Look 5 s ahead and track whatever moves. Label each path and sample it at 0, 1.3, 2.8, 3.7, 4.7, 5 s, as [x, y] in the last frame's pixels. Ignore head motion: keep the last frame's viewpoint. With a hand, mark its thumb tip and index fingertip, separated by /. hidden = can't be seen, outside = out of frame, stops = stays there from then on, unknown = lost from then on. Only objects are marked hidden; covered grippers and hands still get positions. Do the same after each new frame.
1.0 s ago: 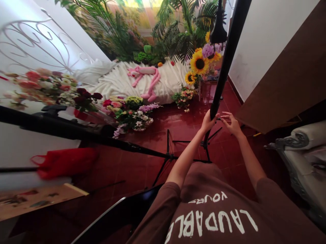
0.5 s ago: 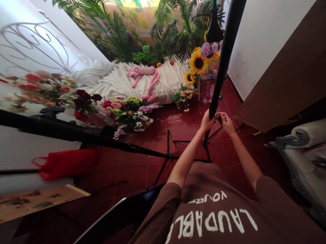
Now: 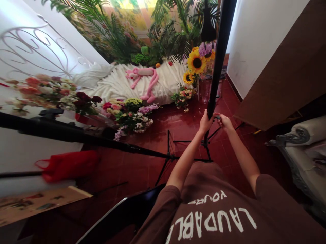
black light stand: [211, 108] [209, 118] stops
black light stand: [127, 148] [98, 146] [82, 145] [99, 148] [114, 144] [113, 142]
left hand: [215, 115]/[212, 112] [100, 147]/[119, 143] [104, 144]/[118, 141] unknown
right hand: [218, 115]/[216, 114] [167, 145]/[169, 146] [29, 144]/[16, 121] [121, 153]/[113, 146] [132, 152]/[132, 150] [147, 153]/[143, 150]

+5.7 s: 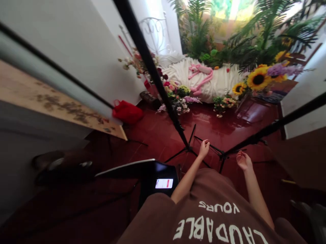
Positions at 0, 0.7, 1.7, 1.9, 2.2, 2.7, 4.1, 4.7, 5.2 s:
black light stand: [256, 138] [266, 131] [277, 123] [285, 118] [281, 117] [277, 118] [256, 138] stops
black light stand: [176, 123] [176, 123] [176, 123] [176, 123] [176, 123] [176, 123] [176, 123] [174, 115] [175, 116]
left hand: [209, 141]/[208, 140] [264, 139]/[261, 135] [276, 131]/[273, 124] [287, 124]/[286, 116] [289, 123]/[288, 115] [287, 122]/[289, 119] [170, 118]/[172, 114] [174, 120]/[179, 119] [176, 121]/[179, 121]
right hand: [241, 153]/[243, 152] [266, 144]/[267, 142] [265, 147]/[268, 141] [267, 146]/[267, 142] [271, 141]/[268, 141] [264, 141]/[264, 138] [229, 150]/[228, 148] [185, 127]/[185, 133] [181, 131]/[186, 132]

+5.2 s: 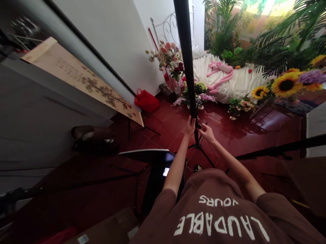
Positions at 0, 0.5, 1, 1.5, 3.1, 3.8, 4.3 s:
black light stand: [275, 150] [275, 150] [275, 150] [275, 150] [275, 150] [288, 143] [290, 142]
black light stand: [193, 113] [193, 113] [193, 105] [193, 104] [194, 121] stops
left hand: [194, 118]/[196, 118] [199, 118]/[196, 116] [203, 103]/[199, 111] [203, 98]/[198, 103] [204, 139]/[202, 138] [288, 147]/[288, 143] [298, 148]/[291, 149]
right hand: [198, 129]/[202, 130] [213, 139]/[218, 142] [220, 145]/[225, 149] [196, 128]/[200, 132] unknown

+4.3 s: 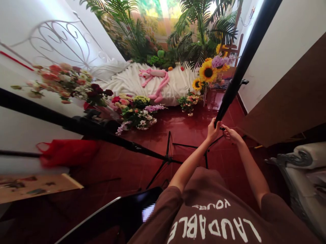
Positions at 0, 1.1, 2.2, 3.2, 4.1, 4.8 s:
black light stand: [220, 117] [222, 114] [219, 120] [218, 120] [215, 128] [215, 128]
black light stand: [131, 146] [131, 146] [131, 146] [131, 146] [131, 146] [112, 137]
left hand: [220, 121]/[220, 123] [220, 121]/[220, 124] [221, 129]/[218, 125] [221, 128]/[218, 125] [170, 156]/[171, 158] [111, 144]/[126, 139]
right hand: [222, 125]/[224, 132] [224, 89]/[232, 77] [224, 132]/[231, 121] [223, 125]/[225, 123] [218, 150]/[220, 147] [166, 149]/[167, 149]

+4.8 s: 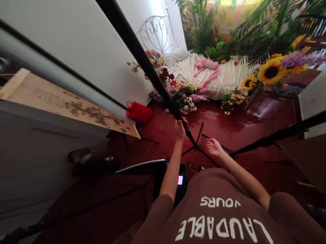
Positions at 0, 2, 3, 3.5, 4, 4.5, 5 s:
black light stand: [266, 141] [266, 141] [266, 141] [266, 141] [266, 141] [266, 141] [275, 134]
black light stand: [178, 115] [179, 117] [180, 119] [181, 120] [184, 122] [183, 126] [183, 126]
left hand: [178, 120]/[185, 120] [186, 122]/[185, 119] [186, 122]/[185, 120] [186, 121]/[185, 120] [185, 132]/[183, 128] [223, 144]/[225, 145] [278, 141]/[276, 135]
right hand: [209, 140]/[209, 141] [176, 124]/[178, 111] [188, 129]/[189, 128] [189, 133]/[190, 131] [224, 146]/[225, 144] [243, 151]/[245, 150] [277, 154]/[276, 156]

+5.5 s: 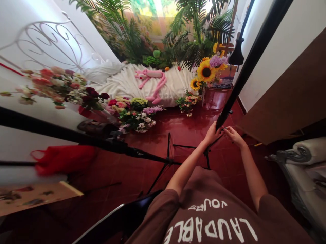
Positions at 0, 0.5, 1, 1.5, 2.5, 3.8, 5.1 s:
black light stand: [221, 121] [221, 120] [222, 118] [223, 117] [224, 118] [218, 129] [209, 136]
black light stand: [130, 151] [130, 151] [130, 151] [130, 151] [130, 151] [130, 151] [124, 145]
left hand: [221, 127]/[221, 126] [222, 129]/[220, 126] [220, 131]/[219, 124] [227, 123]/[224, 126] [226, 123]/[223, 128] [156, 160]/[160, 161] [131, 147]/[132, 148]
right hand: [224, 130]/[225, 131] [228, 128]/[228, 127] [213, 117]/[217, 120] unknown

